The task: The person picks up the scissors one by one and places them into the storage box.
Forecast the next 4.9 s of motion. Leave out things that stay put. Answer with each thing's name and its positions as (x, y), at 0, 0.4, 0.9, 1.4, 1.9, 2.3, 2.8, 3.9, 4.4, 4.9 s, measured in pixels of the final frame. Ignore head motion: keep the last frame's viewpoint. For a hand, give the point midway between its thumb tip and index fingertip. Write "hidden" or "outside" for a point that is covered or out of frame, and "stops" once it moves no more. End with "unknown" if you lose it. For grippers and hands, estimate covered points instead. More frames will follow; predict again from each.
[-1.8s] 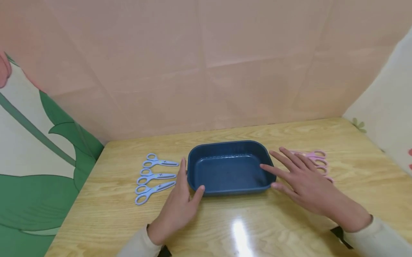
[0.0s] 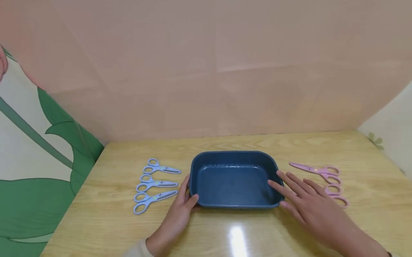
right hand: (283, 194) (280, 194) (279, 199) (289, 185) (318, 173) (323, 178) (338, 173) stops

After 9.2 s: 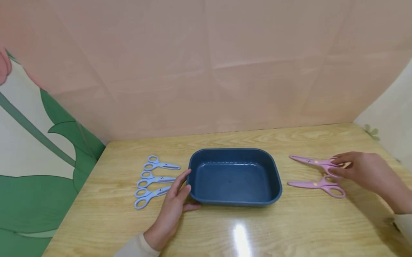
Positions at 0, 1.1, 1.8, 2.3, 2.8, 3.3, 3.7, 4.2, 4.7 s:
pink scissors: (319, 163) (317, 158) (314, 159) (313, 159) (312, 158) (307, 154) (300, 153) (290, 156) (282, 160)
right hand: (338, 167) (339, 163) (337, 165) (335, 163) (335, 163) (331, 160) (323, 158) (312, 161) (304, 166)

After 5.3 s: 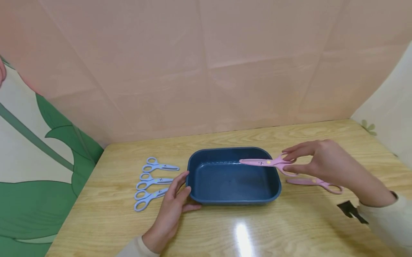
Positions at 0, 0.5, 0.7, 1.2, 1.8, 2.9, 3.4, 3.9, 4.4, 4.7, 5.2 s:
pink scissors: (272, 163) (268, 166) (266, 169) (256, 170) (253, 175) (256, 180) (256, 181) (256, 182) (255, 184) (254, 183) (252, 184)
right hand: (292, 168) (288, 170) (286, 172) (275, 173) (271, 178) (274, 182) (274, 182) (274, 182) (273, 184) (272, 184) (269, 185)

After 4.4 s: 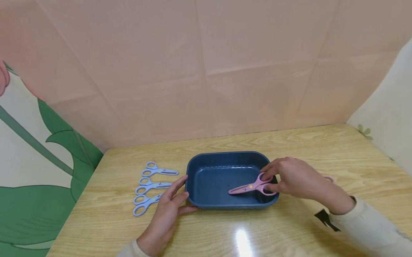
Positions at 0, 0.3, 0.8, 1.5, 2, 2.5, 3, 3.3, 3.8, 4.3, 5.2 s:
right hand: (271, 187) (270, 188) (267, 188) (268, 187) (266, 183) (270, 179) (284, 174) (291, 180) (313, 179) (330, 179) (335, 188)

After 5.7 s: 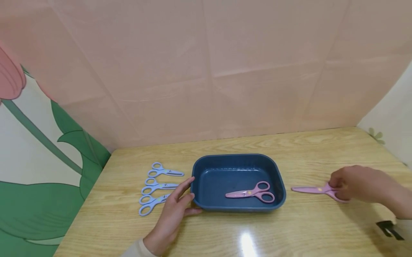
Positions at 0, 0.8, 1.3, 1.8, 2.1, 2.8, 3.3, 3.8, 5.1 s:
pink scissors: (323, 191) (322, 191) (322, 190) (320, 185) (319, 182) (314, 179) stops
right hand: (342, 193) (344, 196) (342, 195) (339, 189) (338, 185) (332, 181) (332, 180) stops

